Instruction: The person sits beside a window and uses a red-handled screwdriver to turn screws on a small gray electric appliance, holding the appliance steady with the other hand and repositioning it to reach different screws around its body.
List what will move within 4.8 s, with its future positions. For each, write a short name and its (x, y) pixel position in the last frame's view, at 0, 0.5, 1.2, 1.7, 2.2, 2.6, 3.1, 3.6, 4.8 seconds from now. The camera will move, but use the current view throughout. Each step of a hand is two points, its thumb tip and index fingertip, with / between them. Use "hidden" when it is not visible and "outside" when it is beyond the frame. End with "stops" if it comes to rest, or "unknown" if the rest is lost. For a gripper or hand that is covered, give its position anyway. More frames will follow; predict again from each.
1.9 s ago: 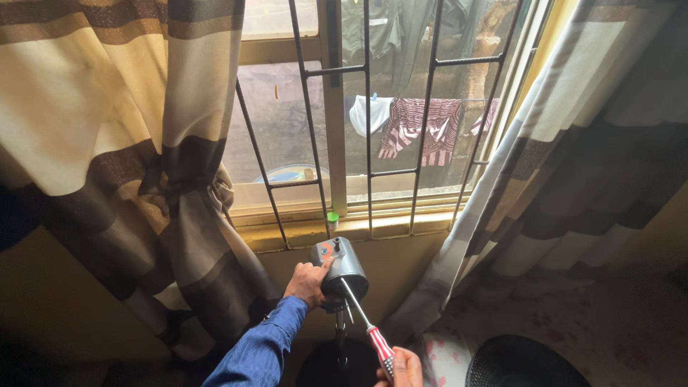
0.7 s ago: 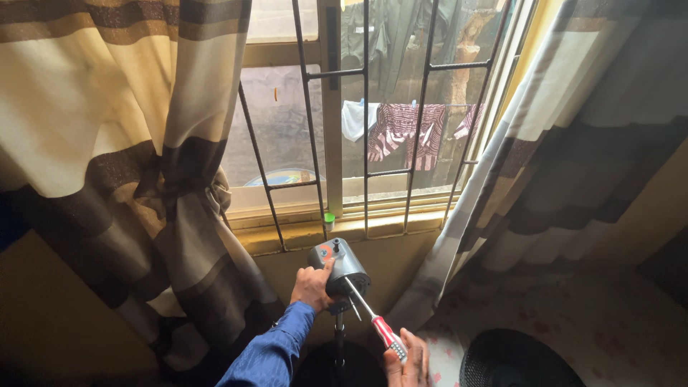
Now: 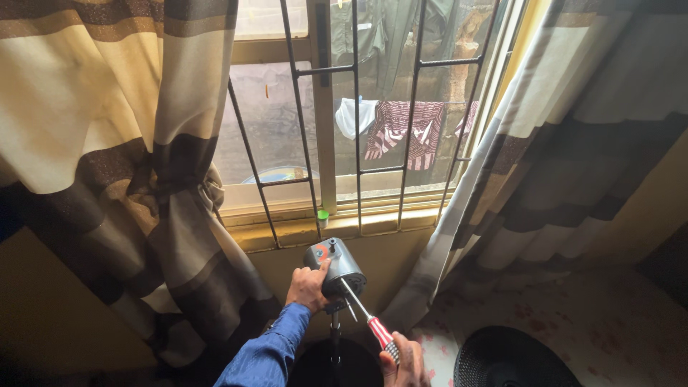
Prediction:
red-handled screwdriver: (372, 319) (368, 320) (371, 316) (369, 311) (369, 317) (386, 338) (406, 340) outside outside
gray fan motor housing: (335, 269) (333, 268) (332, 267) (327, 265) (327, 267) (324, 275) (330, 290) stops
left hand: (345, 298)/(329, 257) (346, 296)/(325, 257) (345, 294)/(323, 255) (338, 297)/(318, 255) (335, 296)/(319, 255) (329, 306)/(309, 261) (288, 305)/(298, 303) (308, 365)/(326, 350) (322, 370)/(350, 366)
right hand: (383, 350)/(393, 332) (379, 349)/(386, 332) (381, 340)/(393, 326) (388, 325)/(392, 319) (388, 320)/(387, 311) (398, 326)/(390, 323) (407, 342)/(395, 341) outside outside

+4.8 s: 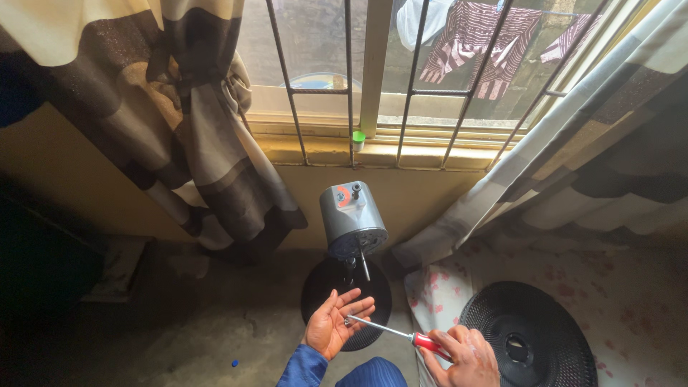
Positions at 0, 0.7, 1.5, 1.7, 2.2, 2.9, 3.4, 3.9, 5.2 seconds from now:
left hand: (331, 290)/(359, 292) (332, 293)/(359, 297) (353, 304)/(359, 295) (352, 303)/(356, 291) (344, 295)/(349, 295) (345, 279)/(355, 280) stops
right hand: (423, 353)/(429, 333) (429, 356)/(435, 335) (434, 350)/(443, 334) (433, 347)/(444, 332) (434, 346)/(442, 335) (423, 346)/(429, 332) (426, 349)/(433, 334) (422, 350)/(431, 335) (423, 350)/(428, 338)

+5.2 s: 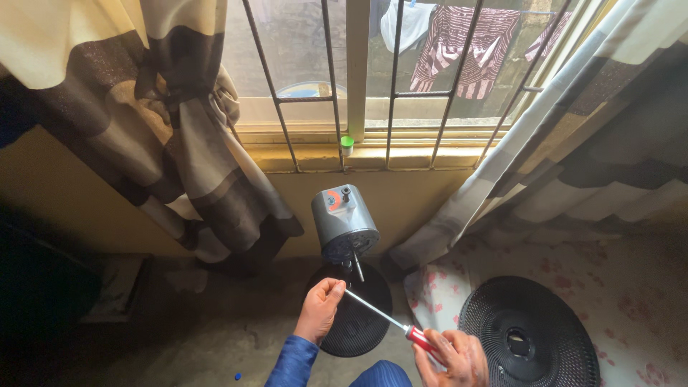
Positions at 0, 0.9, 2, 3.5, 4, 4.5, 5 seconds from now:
red-handled screwdriver: (404, 328) (394, 330) (418, 319) (385, 290) (380, 286) stops
gray fan motor housing: (344, 221) (344, 221) (344, 221) (334, 203) (337, 202) (337, 203) (343, 214)
left hand: (342, 284)/(345, 289) (325, 273)/(342, 276) (335, 259)/(320, 228) (339, 213)/(327, 182) (339, 214)/(330, 183) (340, 228)/(331, 185) (330, 246)/(341, 197)
right hand: (421, 347)/(425, 335) (405, 352)/(404, 340) (427, 340)/(427, 329) (394, 311)/(390, 304) (388, 305)/(384, 299) (385, 304)/(383, 297) (387, 309)/(386, 302)

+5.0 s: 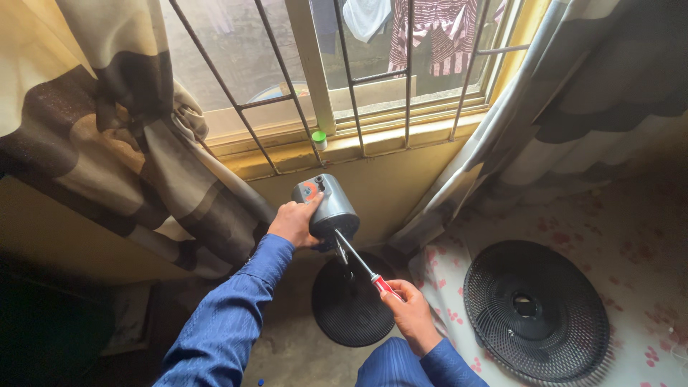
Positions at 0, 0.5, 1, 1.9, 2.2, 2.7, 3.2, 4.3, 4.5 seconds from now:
red-handled screwdriver: (373, 275) (372, 279) (366, 276) (360, 270) (360, 268) (357, 268) (356, 266) (349, 256) (349, 255)
gray fan motor housing: (327, 209) (325, 208) (316, 208) (315, 205) (316, 205) (316, 206) (316, 205) (314, 200) (314, 199)
left hand: (320, 242)/(321, 192) (319, 237)/(320, 193) (314, 231)/(308, 191) (312, 229)/(307, 190) (313, 227)/(306, 189) (313, 228)/(307, 190) (314, 227)/(307, 190) (312, 220)/(305, 185) (313, 217)/(306, 182)
right hand: (383, 293)/(381, 287) (382, 296)/(382, 289) (376, 292)/(375, 285) (371, 287)/(372, 280) (371, 285)/(371, 278) (370, 286)/(370, 277) (368, 285)/(369, 277) (360, 281)/(366, 271) (359, 282)/(364, 272)

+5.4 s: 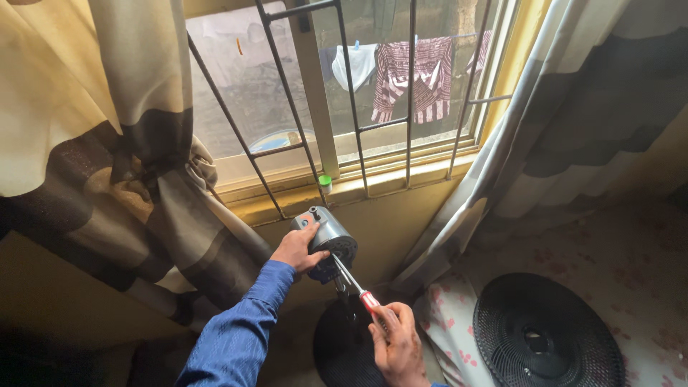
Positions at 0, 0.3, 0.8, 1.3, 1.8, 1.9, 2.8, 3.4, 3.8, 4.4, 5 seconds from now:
red-handled screwdriver: (362, 292) (365, 290) (360, 292) (362, 289) (367, 287) (367, 286) (369, 286) stops
right hand: (374, 325)/(376, 308) (377, 327)/(381, 306) (374, 329)/(370, 309) (376, 323)/(376, 306) (384, 315)/(391, 295) (385, 316)/(391, 294) (387, 314)/(402, 292) (389, 313)/(397, 296) (391, 313)/(398, 290) (391, 311)/(401, 283) (390, 313)/(396, 287)

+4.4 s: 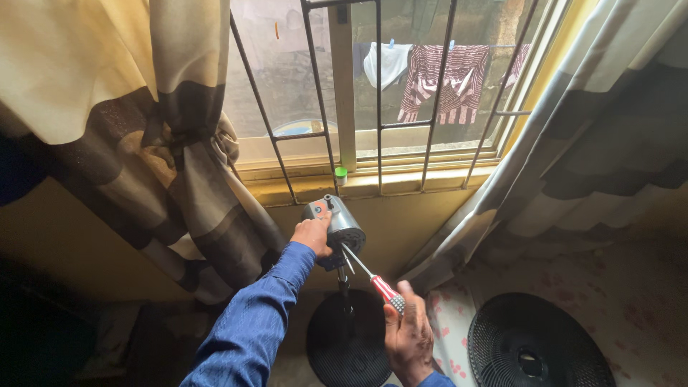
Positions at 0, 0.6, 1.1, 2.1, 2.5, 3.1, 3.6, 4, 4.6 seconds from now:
right hand: (387, 306)/(401, 281) (386, 309)/(395, 284) (391, 309)/(394, 287) (381, 314)/(394, 292) (388, 316)/(401, 287) (385, 310)/(382, 291) (393, 310)/(395, 294) (393, 307)/(400, 290) (391, 307)/(393, 289)

